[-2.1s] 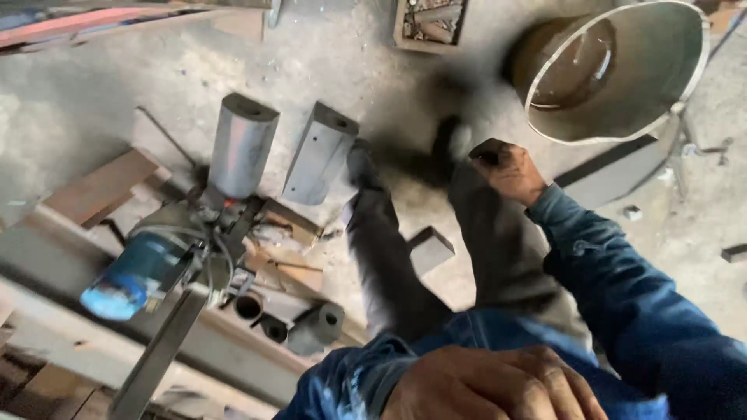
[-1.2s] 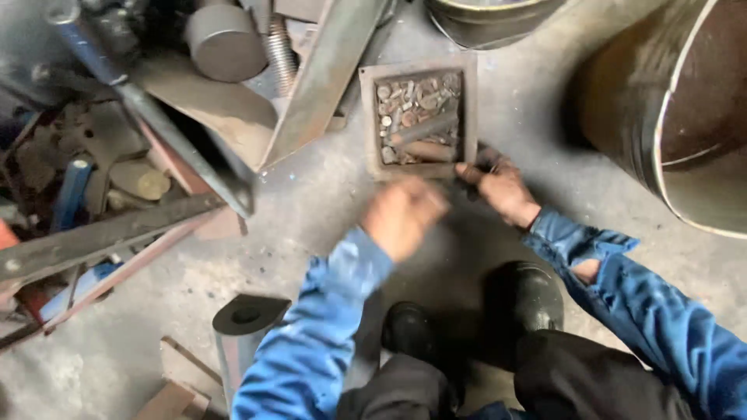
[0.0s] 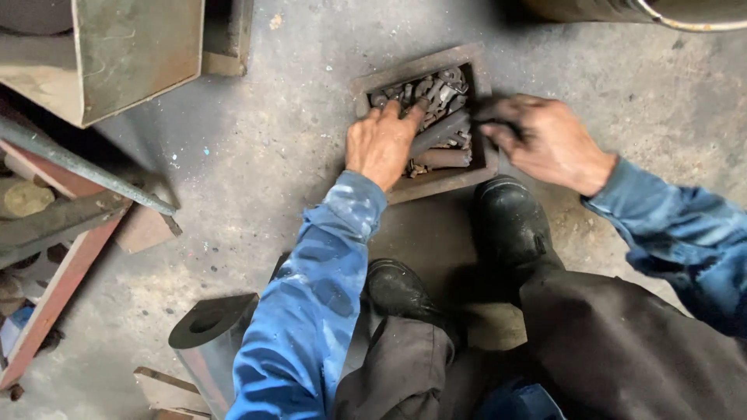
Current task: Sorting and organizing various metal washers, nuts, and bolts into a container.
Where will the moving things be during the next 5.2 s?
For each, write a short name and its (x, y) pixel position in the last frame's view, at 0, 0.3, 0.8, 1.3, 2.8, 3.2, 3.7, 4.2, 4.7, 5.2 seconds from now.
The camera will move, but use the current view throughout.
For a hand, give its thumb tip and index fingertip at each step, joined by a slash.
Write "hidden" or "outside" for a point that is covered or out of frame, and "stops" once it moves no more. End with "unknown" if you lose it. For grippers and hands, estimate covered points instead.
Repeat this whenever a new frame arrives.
long grey metal rod: (440, 131) (427, 141) (433, 138) (392, 94) stops
silver metal washer: hidden hidden hidden hidden (391, 139) (378, 139) (381, 146) (398, 142) (422, 147) (429, 151)
rusty metal washer: hidden hidden hidden hidden hidden hidden hidden (447, 142) (437, 150) (434, 155)
left hand: (397, 127)/(415, 104) (384, 131)/(391, 116) (400, 150)/(395, 137) (363, 113)/(353, 84) (383, 145)/(386, 142) (370, 145)/(371, 147) (373, 150)/(374, 149) (389, 147)/(384, 145) (413, 152)/(411, 150) (420, 160)/(424, 158)
right hand: (493, 128)/(493, 126) (480, 147)/(470, 125) (492, 144)/(485, 135) (477, 140)/(475, 133) (458, 150)/(451, 133) (439, 149)/(437, 137) (441, 143)/(420, 137) (454, 137)/(451, 136) (448, 148)/(443, 139) (444, 149)/(442, 144)

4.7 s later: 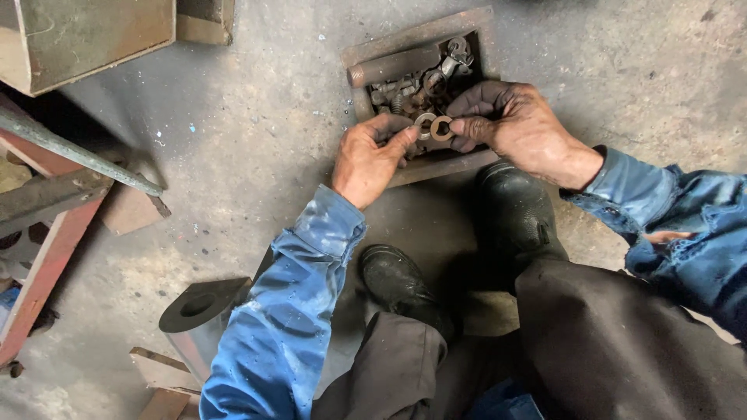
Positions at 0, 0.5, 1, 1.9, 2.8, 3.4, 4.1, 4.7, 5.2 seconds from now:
long grey metal rod: (394, 65) (394, 65) (394, 65) (394, 65) (394, 65) (394, 65) (406, 70) (508, 61) (523, 72)
silver metal washer: (426, 126) (434, 130) (437, 133) (433, 135) (431, 152) (380, 129) (375, 130) (371, 129) (366, 130)
rusty metal washer: (442, 128) (440, 135) (440, 136) (435, 137) (433, 154) (381, 130) (377, 131) (372, 130) (367, 131)
left hand: (416, 131)/(414, 129) (424, 139)/(428, 138) (430, 144)/(436, 144) (426, 142)/(431, 140) (425, 152)/(431, 154) (380, 129)/(380, 137) (372, 132)/(374, 138) (368, 128)/(367, 133) (363, 130)/(363, 133)
right hand: (455, 127)/(450, 117) (451, 127)/(449, 122) (449, 130)/(449, 125) (447, 152)/(435, 121) (445, 166)/(436, 140) (468, 93)/(452, 70) (421, 82)/(384, 63) (571, 70)/(579, 45) (526, 117)/(525, 115)

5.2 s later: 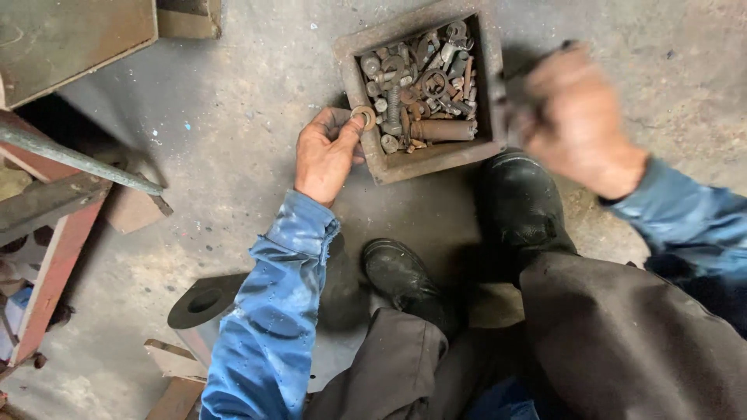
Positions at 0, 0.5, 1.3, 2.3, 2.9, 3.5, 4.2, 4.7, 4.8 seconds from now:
long grey metal rod: (525, 52) (543, 68) stops
short rusty metal rod: (444, 131) (449, 106) (603, 35) (585, 57) stops
large grey hex bolt: (392, 108) (392, 108) (392, 108) (392, 108) (392, 108) (392, 108) (421, 88) (441, 74) (445, 71)
left hand: (360, 117)/(361, 121) (362, 124)/(359, 125) (375, 124)/(369, 117) (366, 127)/(352, 120) stops
right hand: (532, 99)/(531, 97) (486, 116)/(487, 103) (585, 61)/(593, 50) (432, 134)/(417, 96) (432, 140)/(433, 124) (455, 158)/(436, 131) (443, 103)/(431, 96) (475, 77)/(453, 65) (472, 106)/(426, 102)

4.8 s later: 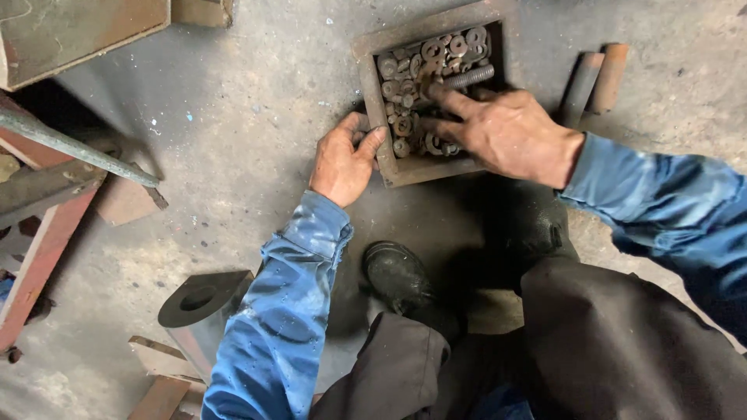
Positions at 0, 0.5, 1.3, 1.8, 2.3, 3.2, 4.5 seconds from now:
left hand: (384, 131)/(378, 127) (385, 131)/(379, 128) (384, 133)/(377, 129) (384, 129)/(377, 124) (378, 125)/(363, 112) (359, 117)/(361, 120) (347, 120)/(358, 126)
right hand: (490, 115)/(444, 108) (490, 68)/(488, 54) (477, 86)/(479, 94) (439, 93)/(413, 83) (428, 95)/(429, 90) (470, 125)/(460, 116) (460, 115)/(428, 101)

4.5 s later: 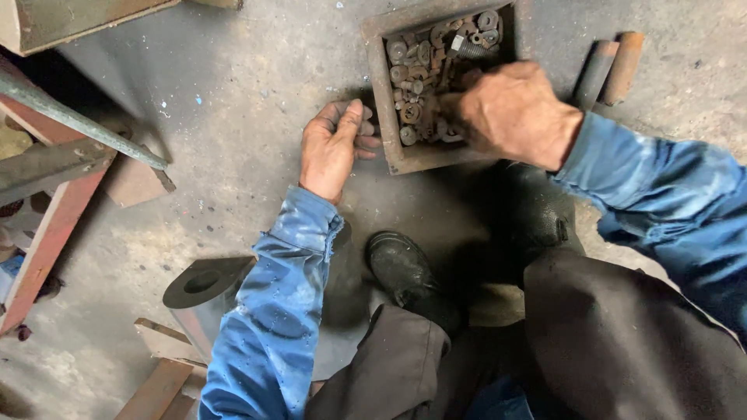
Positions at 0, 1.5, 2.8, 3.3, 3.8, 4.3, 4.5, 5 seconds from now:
left hand: (357, 104)/(368, 112) (390, 122)/(377, 121) outside outside outside outside outside outside
right hand: (472, 103)/(440, 88) (459, 109)/(429, 93) (472, 108)/(470, 93) (454, 25)/(452, 14) outside outside outside outside

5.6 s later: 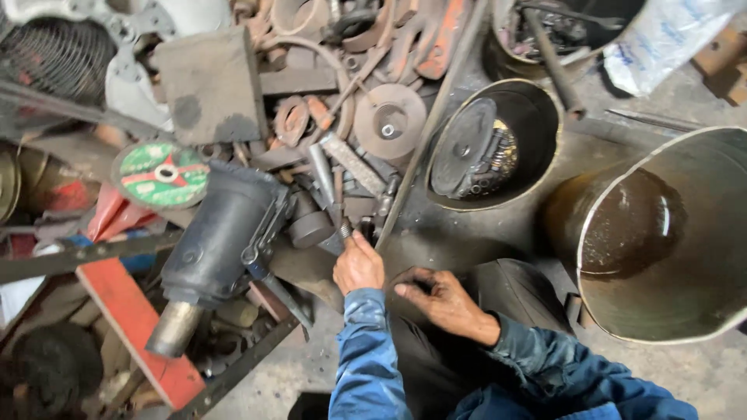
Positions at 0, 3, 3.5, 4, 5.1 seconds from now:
flat grey metal bar: (353, 165) (369, 199) (369, 190) (371, 188) (361, 189)
left hand: (358, 232)/(357, 241) (366, 241)/(366, 239) (367, 239)/(363, 228) (371, 221)/(382, 228) (372, 183)/(382, 211)

